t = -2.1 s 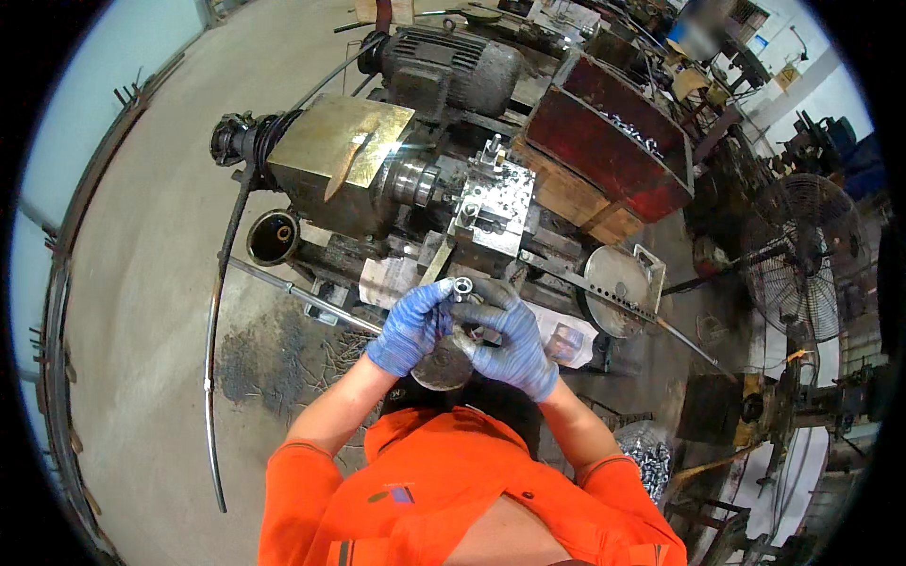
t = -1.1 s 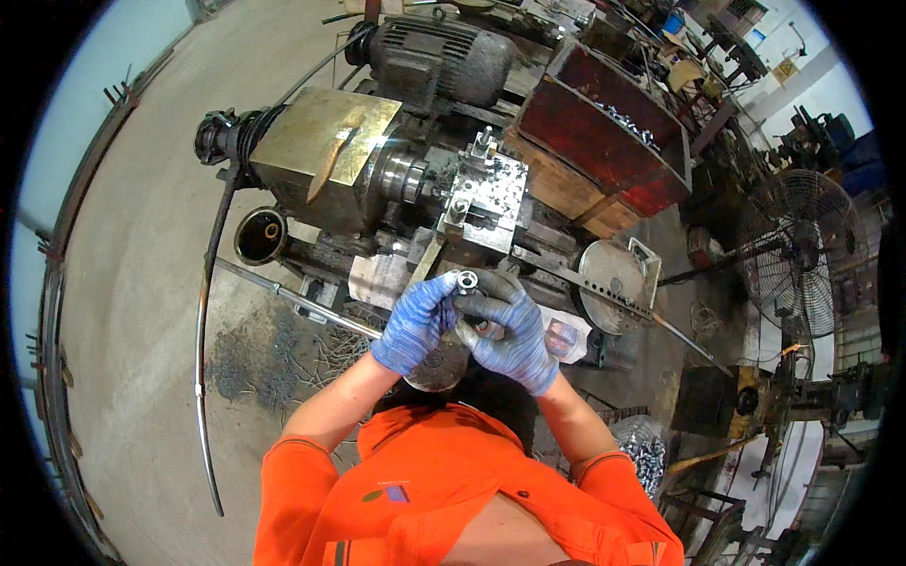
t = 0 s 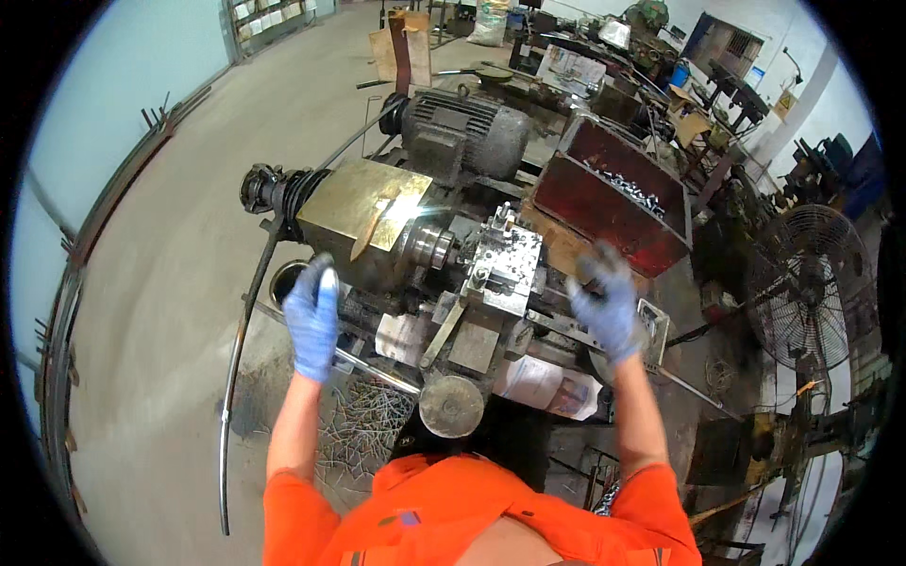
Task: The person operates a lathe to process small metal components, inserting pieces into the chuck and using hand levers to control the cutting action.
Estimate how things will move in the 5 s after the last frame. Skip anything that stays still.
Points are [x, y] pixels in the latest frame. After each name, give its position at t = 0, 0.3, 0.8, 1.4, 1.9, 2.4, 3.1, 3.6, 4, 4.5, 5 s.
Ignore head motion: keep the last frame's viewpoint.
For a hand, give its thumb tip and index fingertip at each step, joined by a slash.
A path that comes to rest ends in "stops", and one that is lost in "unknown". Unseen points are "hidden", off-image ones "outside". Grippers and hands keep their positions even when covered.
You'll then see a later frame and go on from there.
small metal eye fitting: hidden hidden hidden hidden hidden hidden hidden [637, 412] [516, 364] [488, 345] [464, 254]
wooden-handled brush: [374, 224] [374, 221] [452, 268] [385, 229] [371, 199] [376, 218] stops
left hand: [337, 279]/[331, 263] [373, 241]/[356, 213] [449, 289]/[447, 270] [377, 253]/[375, 234] [356, 231]/[349, 210] [292, 257]/[287, 246] [276, 283]/[271, 286] [357, 314]/[355, 297] [506, 357]/[508, 377] [490, 351]/[484, 347] [239, 338]/[229, 332]
right hand: [575, 283]/[587, 258] [541, 402]/[549, 386] [550, 410]/[555, 399] [562, 416]/[567, 407] [580, 434]/[587, 430] [642, 486]/[650, 495] [641, 483]/[650, 487] [629, 427]/[634, 419] [510, 403]/[514, 386] [480, 391]/[478, 365] [449, 285]/[466, 272]

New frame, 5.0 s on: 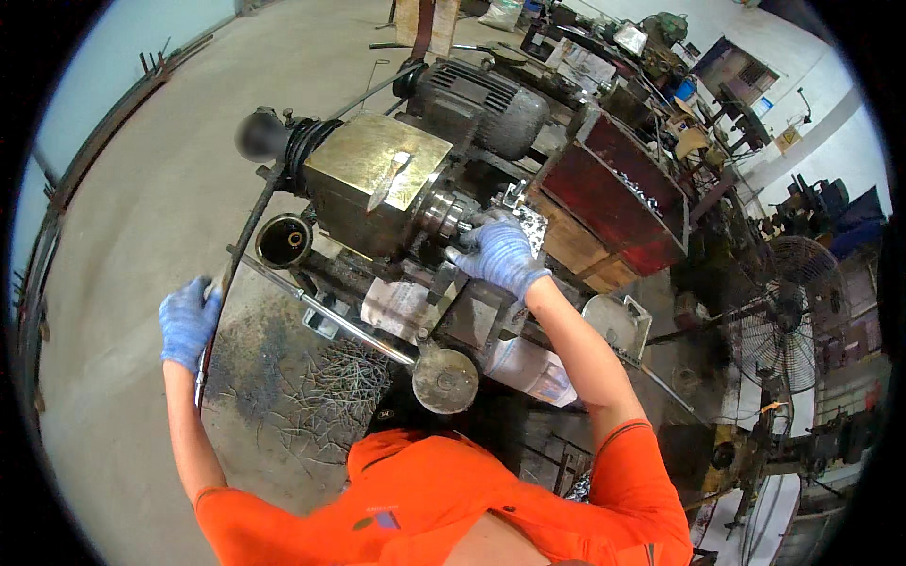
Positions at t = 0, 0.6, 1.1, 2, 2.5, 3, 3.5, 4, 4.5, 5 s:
long bent chuck lever: [225, 287] [222, 303] [192, 293] [202, 287] stops
steel feed lever with large disc: [665, 388] [665, 388] [665, 388] [665, 388] [664, 388] [639, 426] [628, 444] stops
left hand: [223, 293]/[211, 285] [229, 325]/[214, 324] [178, 338]/[171, 331] [314, 324]/[307, 320] [265, 294]/[262, 291] [263, 252]/[269, 261] stops
right hand: [452, 256]/[469, 245] [441, 246]/[458, 241] [437, 242]/[464, 238] [611, 330]/[618, 329] [655, 397]/[668, 388] [636, 440]/[645, 443] [628, 497]/[636, 504] stops

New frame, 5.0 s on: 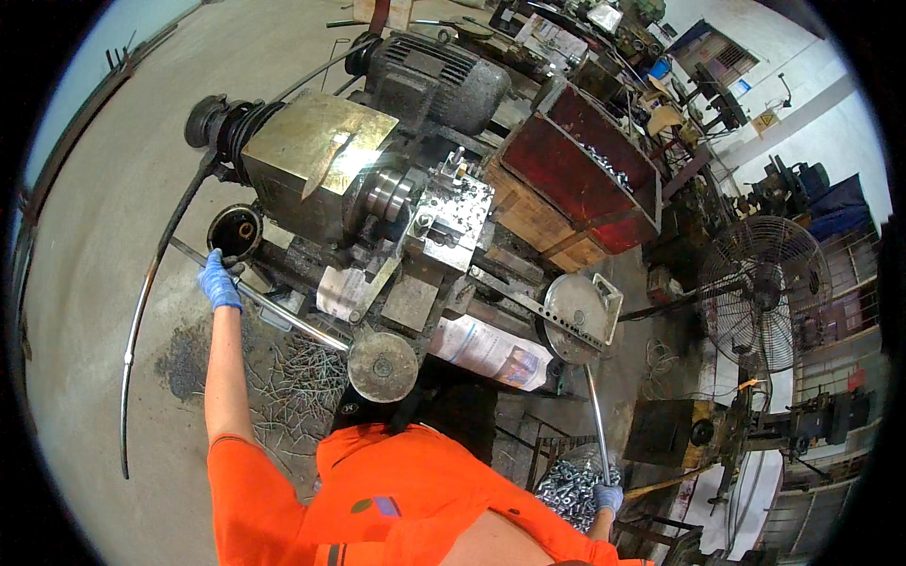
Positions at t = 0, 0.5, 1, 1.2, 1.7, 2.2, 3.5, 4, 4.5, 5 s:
right hand: [599, 484]/[608, 488] [600, 485]/[607, 490] [597, 486]/[605, 491] [597, 487]/[604, 494] [596, 487]/[603, 492] [595, 490]/[602, 494] [590, 494]/[598, 499] [586, 492]/[596, 501] [585, 495]/[593, 502] [592, 434]/[601, 435]

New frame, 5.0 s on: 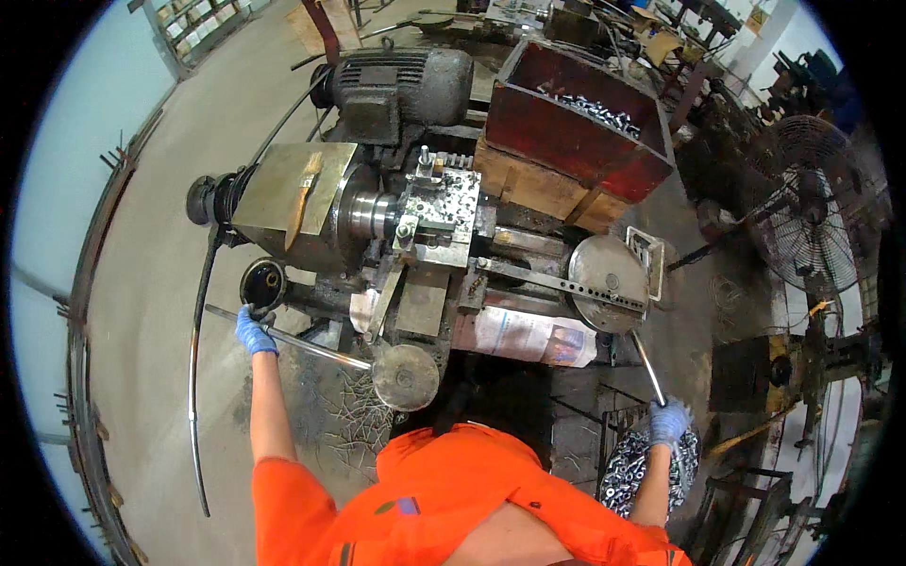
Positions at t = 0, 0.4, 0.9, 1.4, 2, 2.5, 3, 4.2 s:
long bent chuck lever: [195, 337] [195, 337] [195, 337] [195, 337] [195, 337] [195, 337] [195, 337] [220, 301]
steel feed lever with large disc: [655, 386] [692, 318] [700, 333] stops
left hand: [245, 304]/[252, 304] [250, 306]/[259, 307] [268, 329]/[276, 331] [330, 335]/[323, 337] [332, 329]/[323, 331] [317, 345]/[309, 344] [180, 352]/[181, 355] [230, 326]/[227, 335]
right hand: [657, 401]/[668, 400] [695, 318]/[704, 319] [653, 355]/[677, 347] [610, 382]/[619, 382] [609, 395]/[616, 394] [575, 304]/[583, 296] [368, 241]/[399, 224] [546, 129]/[567, 112]

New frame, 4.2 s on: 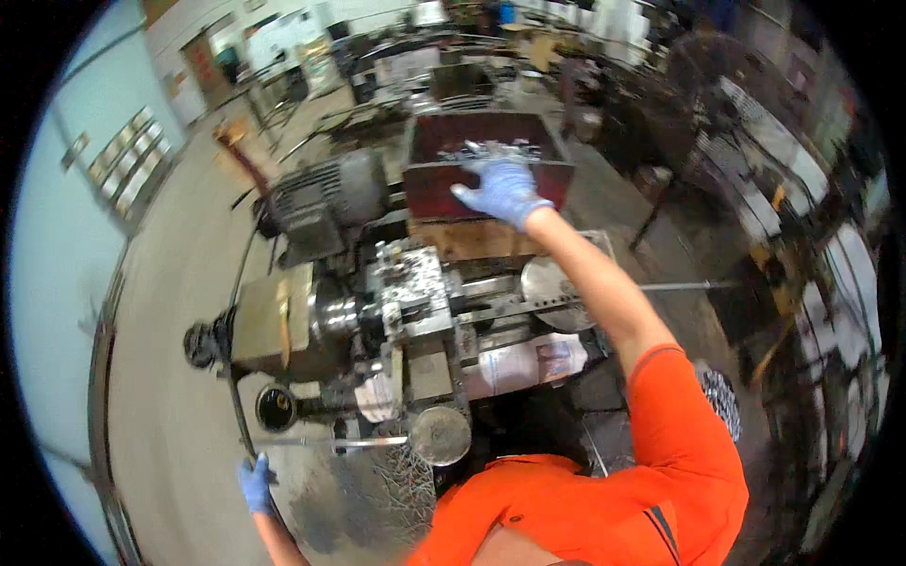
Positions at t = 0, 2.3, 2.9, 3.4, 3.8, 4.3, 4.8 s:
small metal eye fitting: hidden [677, 369] [484, 375] [423, 387] [363, 315] hidden hidden
long bent chuck lever: [245, 436] hidden [256, 486] [256, 486] [247, 464] [259, 474] [266, 493]
left hand: [261, 457]/[261, 465] [260, 445]/[248, 446] [490, 377]/[484, 374] [437, 388]/[437, 387] [271, 469]/[262, 465] [283, 499]/[273, 507] [298, 530]/[290, 539]
right hand: [453, 193]/[464, 170] [672, 371]/[677, 367] [488, 413]/[482, 391] [450, 418]/[436, 401] [374, 347]/[383, 324] [367, 342]/[385, 318] [363, 343]/[378, 318]

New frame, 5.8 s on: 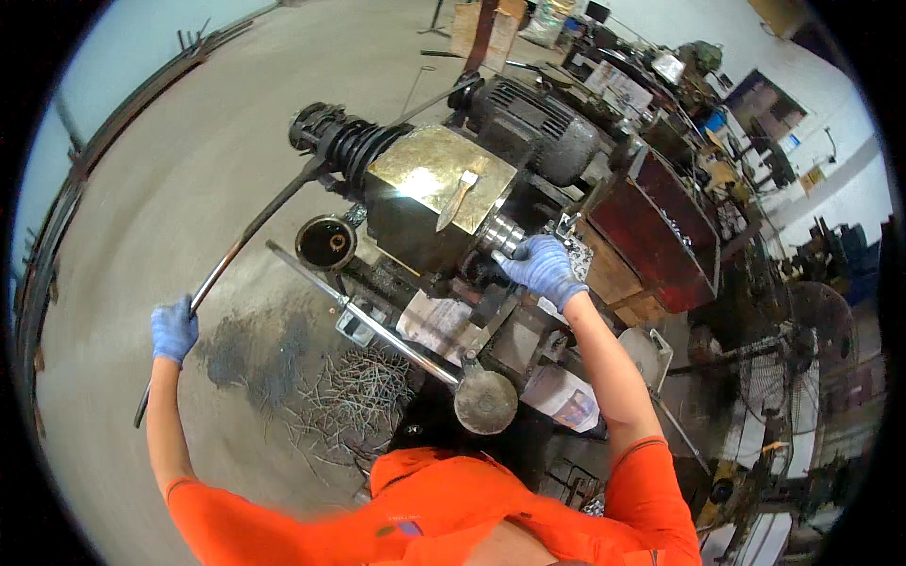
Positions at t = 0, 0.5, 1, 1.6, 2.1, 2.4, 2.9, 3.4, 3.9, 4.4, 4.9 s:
wooden-handled brush: [456, 201] [456, 201] [465, 200] [524, 266] [483, 224] [462, 191] [459, 201] stops
long bent chuck lever: [221, 266] [235, 245] [255, 288] stops
steel feed lever with large disc: [679, 432] [679, 432] [679, 432] [679, 432] [679, 432] [679, 432] [679, 432] [679, 432] [675, 438] [639, 472] [636, 472]
left hand: [190, 311]/[188, 300] [243, 257]/[232, 233] [452, 227]/[447, 196] [519, 280]/[517, 265] [473, 241]/[472, 220] [438, 215]/[431, 188] [336, 325]/[329, 325] [326, 311]/[320, 307] [277, 261]/[279, 267] [304, 253]/[301, 262] [304, 253]/[301, 258]
right hand: [497, 258]/[521, 260] [557, 295]/[567, 295] [584, 428]/[589, 431] [585, 424]/[589, 424] [591, 424]/[594, 424] [611, 422]/[616, 423] [633, 425]/[638, 428] [652, 421]/[662, 418] [665, 441]/[680, 439] [633, 526]/[640, 531] [628, 529]/[637, 534]

